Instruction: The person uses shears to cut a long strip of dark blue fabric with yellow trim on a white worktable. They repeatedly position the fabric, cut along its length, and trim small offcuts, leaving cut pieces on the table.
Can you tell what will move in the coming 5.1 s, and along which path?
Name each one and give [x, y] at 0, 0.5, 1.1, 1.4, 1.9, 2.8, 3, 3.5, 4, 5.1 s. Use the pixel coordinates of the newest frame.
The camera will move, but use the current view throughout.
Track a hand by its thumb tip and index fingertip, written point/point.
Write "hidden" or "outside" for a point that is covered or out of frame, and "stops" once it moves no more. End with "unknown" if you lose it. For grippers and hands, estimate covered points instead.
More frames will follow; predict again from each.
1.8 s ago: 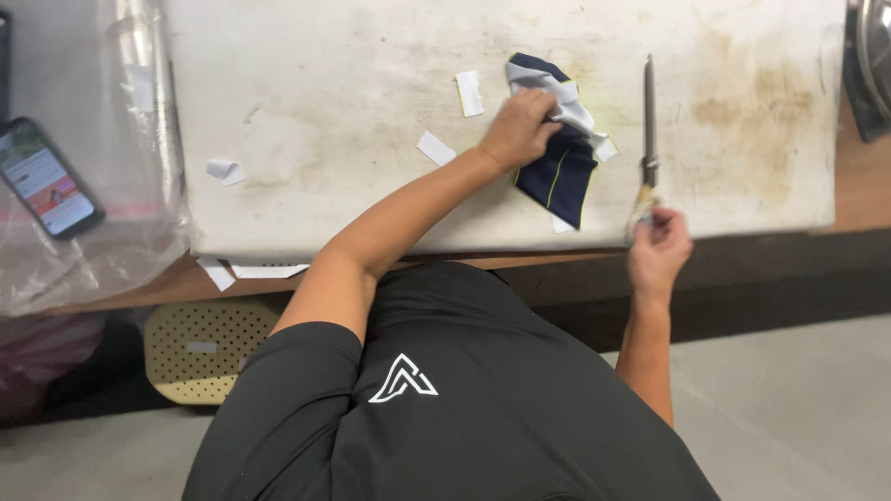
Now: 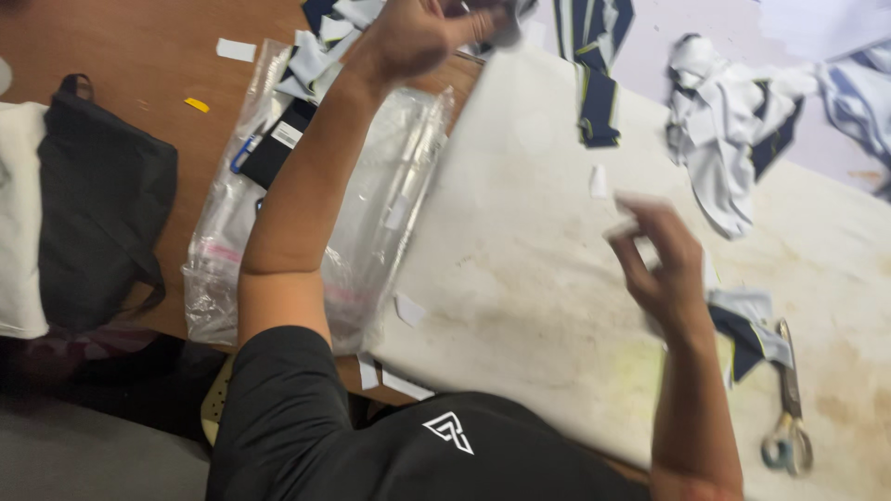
large metal shears: [789, 399] [789, 399] [789, 399] [791, 402] [821, 426] [564, 349] [575, 389] [501, 420] [468, 382] [461, 399]
long navy and grey fabric strip with yellow trim: [501, 24] [622, 241] [601, 249] [582, 238] [589, 239] [604, 243] [605, 243] [601, 243] [605, 247] [610, 245]
left hand: [502, 17]/[511, 11] [567, 301]/[598, 281] [483, 284]/[498, 250] [479, 295]/[464, 268] unknown
right hand: [614, 238]/[625, 204] [714, 178]/[699, 194] [799, 330]/[813, 341] [761, 417]/[785, 408] [795, 439]/[792, 432] [571, 345]/[564, 345] [599, 393]/[571, 378] [555, 391]/[536, 409] [518, 360]/[512, 375] [529, 370]/[514, 387]

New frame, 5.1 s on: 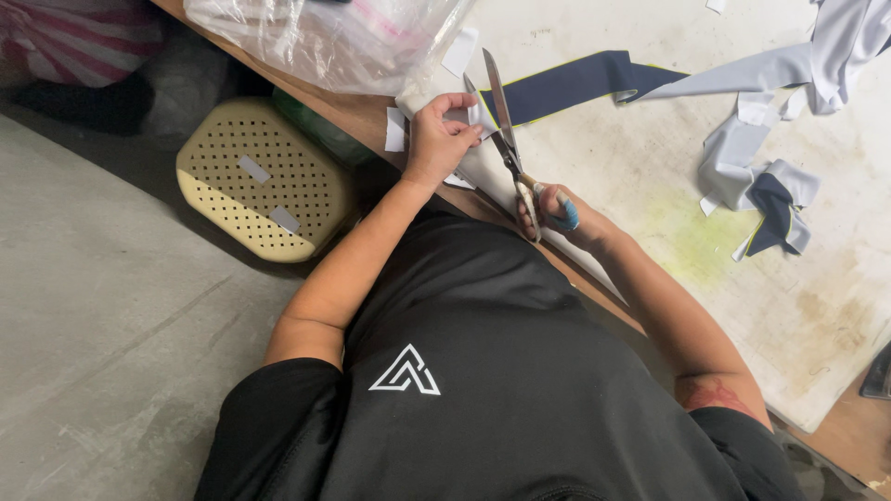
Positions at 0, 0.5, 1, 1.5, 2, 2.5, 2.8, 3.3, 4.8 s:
large metal shears: [510, 157] [512, 157] [510, 160] [503, 164] [502, 164] [507, 182] [501, 180] [500, 177] [569, 257]
long navy and grey fabric strip with yellow trim: [682, 84] [685, 84] [687, 84] [685, 83] [684, 84] [685, 84] [684, 82] [687, 82] [643, 81]
left hand: [480, 126]/[475, 101] [486, 126]/[478, 100] [487, 127]/[478, 101] [474, 140]/[467, 118] [468, 139]/[459, 114] [462, 146]/[451, 119] [464, 148]/[451, 121] [464, 147]/[453, 120] [626, 13]/[632, 21]
right hand: [556, 188]/[522, 216] [536, 194]/[529, 208] [525, 206]/[532, 213] [537, 210]/[522, 220] [538, 211]/[519, 220] [553, 230]/[529, 238] [524, 229]/[523, 230] [523, 224]/[525, 229] [561, 304]/[570, 301]

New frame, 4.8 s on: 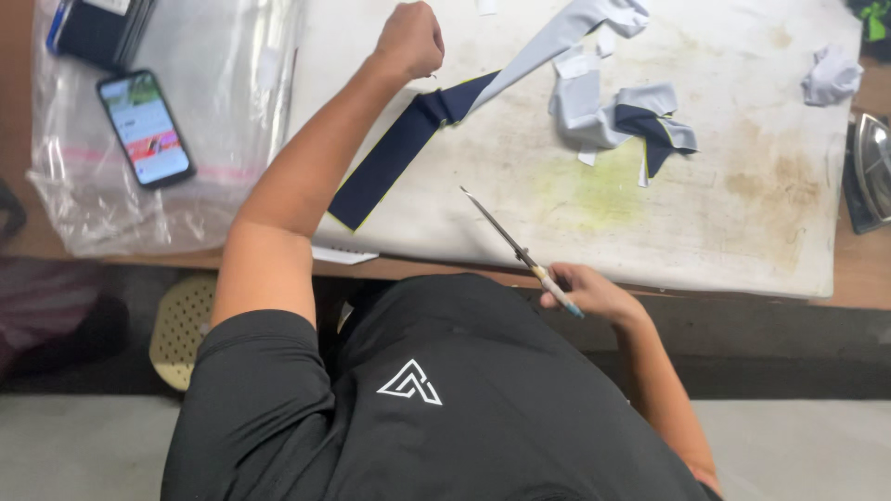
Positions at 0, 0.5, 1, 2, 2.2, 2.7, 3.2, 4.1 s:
large metal shears: [523, 256] [520, 270] [561, 183] [531, 190] [526, 173] [517, 161] [524, 218] [513, 227]
long navy and grey fabric strip with yellow trim: [490, 86] [520, 60] [384, 169] [359, 202] [362, 202] [366, 201] [354, 205] [384, 193]
left hand: [441, 47]/[450, 49] [502, 85]/[495, 53] [341, 176]/[326, 142] [457, 152]/[458, 133] [463, 153]/[457, 126] [473, 120]/[460, 107] [457, 186]/[456, 141] [455, 164]/[460, 99]
right hand: [539, 301]/[547, 294] [535, 318]/[537, 310] [574, 238]/[551, 234] [557, 210]/[549, 240] [552, 195]/[550, 219] [541, 182]/[547, 205] [569, 246]/[549, 266] [574, 274]/[521, 275]

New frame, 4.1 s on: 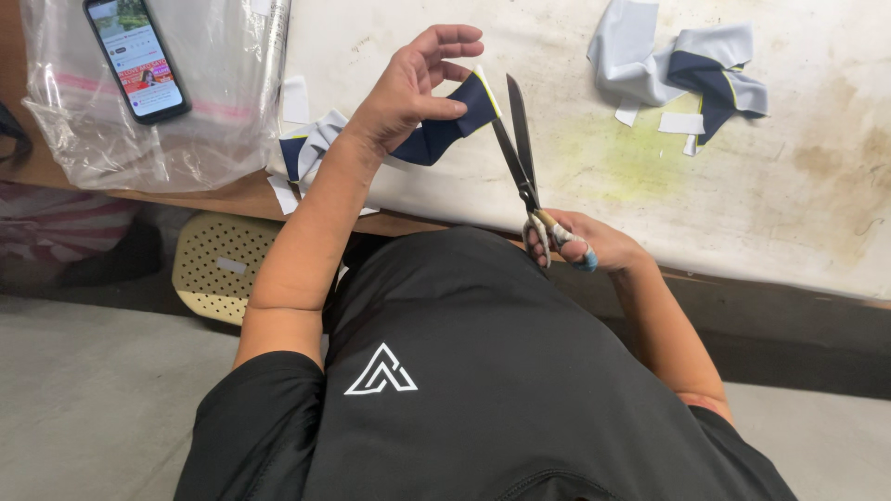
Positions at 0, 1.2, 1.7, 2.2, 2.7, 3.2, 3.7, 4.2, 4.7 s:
large metal shears: [528, 191] [505, 175] [502, 177] [495, 180] [496, 181] [498, 178] [503, 182] [501, 179] [495, 172]
long navy and grey fabric strip with yellow trim: [390, 143] [393, 149] [390, 146] [390, 149] [392, 152] [394, 156] [403, 161] stops
left hand: [467, 116]/[480, 37] [461, 133]/[468, 14] [456, 133]/[467, 6] [466, 127]/[480, 39] [475, 134]/[496, 61] [481, 139]/[501, 48] [483, 152]/[509, 56] [487, 161]/[512, 60] [482, 168]/[514, 72]
right hand: [584, 251]/[531, 242] [540, 246]/[515, 227] [535, 248]/[509, 228] [527, 254]/[510, 234] [539, 257]/[508, 234] [540, 257]/[506, 229] [547, 264]/[502, 229] [520, 258]/[505, 229] [520, 251]/[503, 229]

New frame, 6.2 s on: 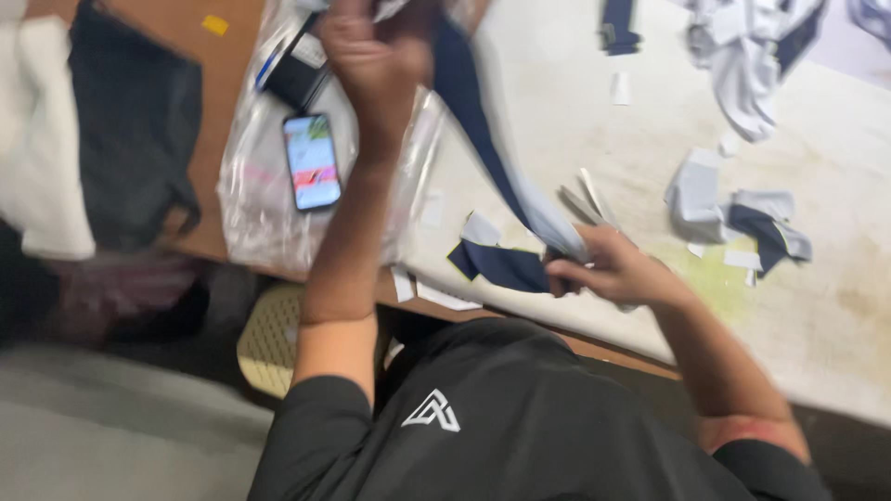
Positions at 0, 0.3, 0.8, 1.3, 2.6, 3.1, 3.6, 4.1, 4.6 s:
large metal shears: [601, 223] [601, 223] [601, 223] [601, 223] [601, 223] [614, 237] [614, 243] [620, 295] [623, 299]
long navy and grey fabric strip with yellow trim: [529, 209] [610, 146] [628, 40] outside hidden hidden hidden hidden hidden
long navy and grey fabric strip with yellow trim: hidden outside outside outside [552, 165] [520, 164] [503, 184] [383, 273] [382, 273]
left hand: [440, 16]/[431, 1] [409, 62]/[405, 59] outside outside [440, 231]/[490, 201] [439, 142]/[461, 135] [598, 144]/[606, 137] [540, 210]/[545, 182] [540, 219]/[562, 190]
right hand: [554, 276]/[550, 275] [629, 152]/[615, 170] unknown

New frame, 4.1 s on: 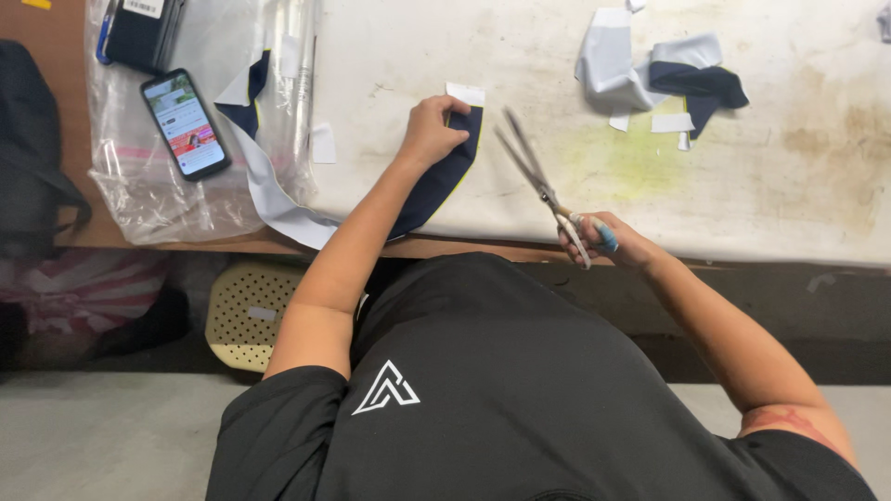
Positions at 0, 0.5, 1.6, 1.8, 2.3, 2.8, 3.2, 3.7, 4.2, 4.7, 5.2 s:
large metal shears: [547, 193] [548, 197] [506, 153] [506, 150] [512, 159] [509, 162] [512, 167] [505, 165] [509, 160] [584, 122] [548, 112]
long navy and grey fabric strip with yellow trim: [313, 230] [305, 228] [317, 234] [316, 235] [316, 235] [317, 232] [316, 233] [315, 233] [319, 233] [337, 236] [516, 148]
left hand: [467, 128]/[465, 96] [464, 136]/[482, 100] [460, 159]/[477, 146] [463, 160]/[479, 146] [467, 159]/[483, 148] [466, 158]/[481, 151] [467, 155]/[481, 150] [482, 140]/[471, 118] [490, 142]/[475, 120] [519, 138]/[513, 120] [464, 193]/[464, 195]
right hand: [576, 219]/[564, 238] [600, 223]/[570, 250] [548, 178]/[541, 209] [547, 176]/[547, 206] [544, 194]/[551, 207] [540, 196]/[550, 213] [544, 205]/[552, 215] [550, 198]/[547, 222] [550, 186]/[556, 213] [587, 176]/[602, 161] outside

